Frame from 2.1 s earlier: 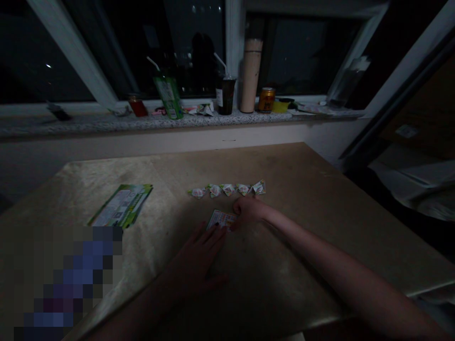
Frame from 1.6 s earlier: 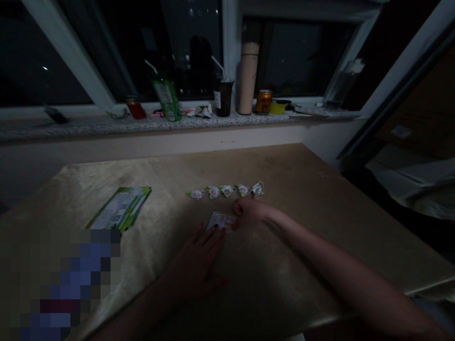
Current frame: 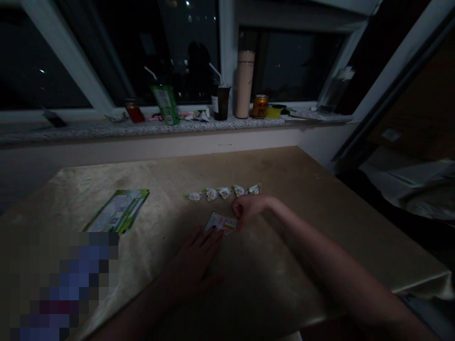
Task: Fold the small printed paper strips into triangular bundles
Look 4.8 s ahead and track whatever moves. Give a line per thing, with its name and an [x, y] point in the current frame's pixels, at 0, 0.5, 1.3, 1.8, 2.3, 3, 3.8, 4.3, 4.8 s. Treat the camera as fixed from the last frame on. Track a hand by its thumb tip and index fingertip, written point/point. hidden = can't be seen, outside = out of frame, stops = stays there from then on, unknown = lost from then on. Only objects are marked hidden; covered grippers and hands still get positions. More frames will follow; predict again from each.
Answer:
small white and green printed paper strip: [220, 224] [219, 223] [220, 220] [220, 226] [219, 233] [226, 221] [228, 223] [227, 231] [224, 235]
left hand: [222, 275]/[227, 239] [220, 269]/[225, 236] [218, 261]/[222, 231] [215, 248]/[223, 233] [214, 238]/[218, 235] [208, 236]/[210, 214] [225, 263]/[232, 235] [224, 261]/[231, 235] [219, 256]/[226, 235]
right hand: [239, 230]/[240, 220] [235, 231]/[239, 220] [232, 238]/[225, 232] [230, 235]/[223, 236] [228, 239]/[225, 240] [233, 223]/[231, 221] [232, 232]/[228, 218] [234, 240]/[231, 234] [234, 241]/[225, 240]

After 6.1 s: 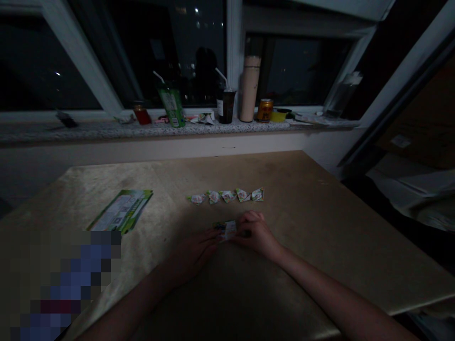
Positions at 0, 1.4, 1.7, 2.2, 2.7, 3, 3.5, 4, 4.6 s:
left hand: [215, 246]/[224, 239] [229, 272]/[230, 234] [228, 274]/[230, 235] unknown
right hand: [231, 241]/[236, 237] [229, 228]/[235, 233] [228, 228]/[236, 233] [243, 248]/[232, 237] [241, 249]/[233, 241] [240, 250]/[229, 239] [236, 252]/[225, 241] [237, 250]/[225, 241] [237, 248]/[226, 240]

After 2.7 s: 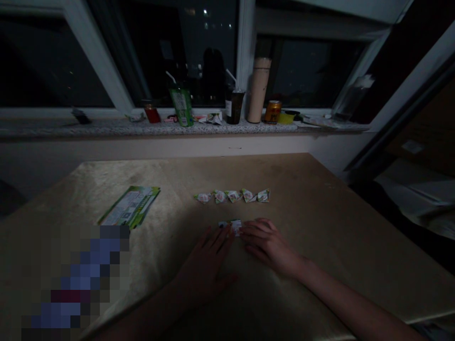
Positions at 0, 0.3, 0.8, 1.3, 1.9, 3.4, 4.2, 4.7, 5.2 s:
small white and green printed paper strip: [232, 227] [231, 228] [231, 228] [230, 228] [231, 227] [230, 227] [227, 236] [233, 241] [229, 233]
left hand: [236, 276]/[237, 235] [237, 277]/[237, 236] [234, 274]/[235, 236] [233, 282]/[235, 236] [231, 280]/[236, 238] [219, 242]/[223, 233] [220, 252]/[231, 253] [218, 243]/[229, 243] [223, 255]/[232, 241]
right hand: [247, 248]/[238, 240] [245, 250]/[234, 238] [242, 252]/[231, 240] [242, 250]/[231, 240] [242, 247]/[231, 239] [243, 249]/[233, 242] [246, 250]/[231, 246] [246, 248]/[238, 245] [245, 246]/[235, 240]

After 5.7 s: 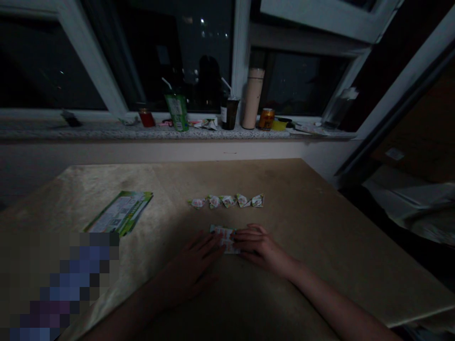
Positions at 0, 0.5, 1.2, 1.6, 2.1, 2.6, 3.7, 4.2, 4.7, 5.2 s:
left hand: [216, 275]/[227, 249] [215, 283]/[228, 248] [218, 289]/[230, 250] [216, 289]/[229, 252] [218, 290]/[230, 251] [218, 294]/[230, 249] [219, 298]/[229, 249] [223, 301]/[230, 250] [224, 296]/[232, 249] [225, 300]/[234, 250]
right hand: [240, 257]/[231, 250] [233, 241]/[237, 240] [228, 233]/[237, 236] [227, 232]/[236, 236] [228, 232]/[236, 235] [228, 232]/[236, 233] [237, 266]/[226, 250] [237, 265]/[226, 248] [239, 263]/[227, 248] [240, 260]/[230, 248]

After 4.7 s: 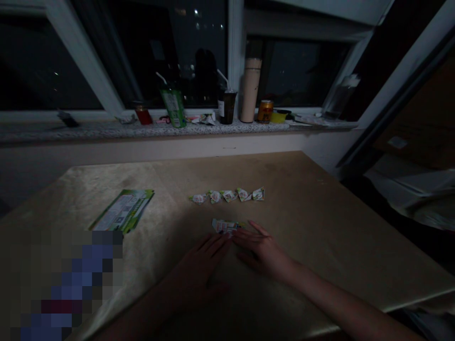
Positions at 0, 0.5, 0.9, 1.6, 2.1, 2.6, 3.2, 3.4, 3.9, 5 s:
left hand: [228, 287]/[233, 242] [228, 291]/[236, 243] [219, 284]/[231, 244] [223, 276]/[233, 243] [223, 274]/[231, 240] [222, 273]/[230, 241] [221, 269]/[231, 238] [224, 272]/[234, 239] [224, 265]/[231, 237] [219, 248]/[222, 238]
right hand: [241, 255]/[229, 241] [242, 252]/[231, 241] [242, 250]/[232, 240] [243, 249]/[234, 238] [244, 245]/[237, 237] [246, 244]/[238, 237] [257, 234]/[254, 236] [253, 236]/[255, 238] [257, 232]/[258, 241] [236, 247]/[230, 236]

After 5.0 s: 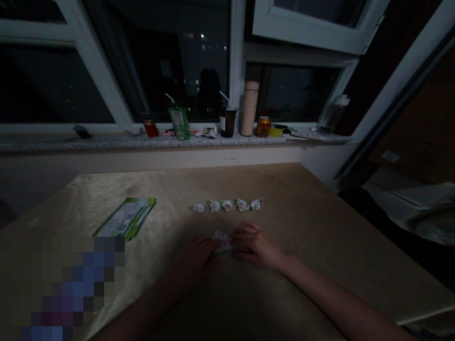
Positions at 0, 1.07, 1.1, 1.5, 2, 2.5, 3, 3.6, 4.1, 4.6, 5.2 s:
left hand: [217, 258]/[221, 248] [218, 248]/[216, 244] [218, 248]/[216, 244] [220, 246]/[214, 247] [217, 242]/[216, 245] [216, 239]/[219, 241] [230, 267]/[237, 248] [227, 284]/[222, 250] [225, 280]/[225, 246] [227, 294]/[228, 244] [226, 288]/[232, 249]
right hand: [234, 257]/[228, 246] [226, 246]/[231, 241] [225, 249]/[231, 241] [225, 248]/[233, 240] [225, 245]/[233, 241] [229, 238]/[231, 240] [232, 241]/[228, 238] [230, 238]/[230, 239] [229, 237]/[230, 238] [228, 244]/[224, 237] [233, 269]/[226, 244]

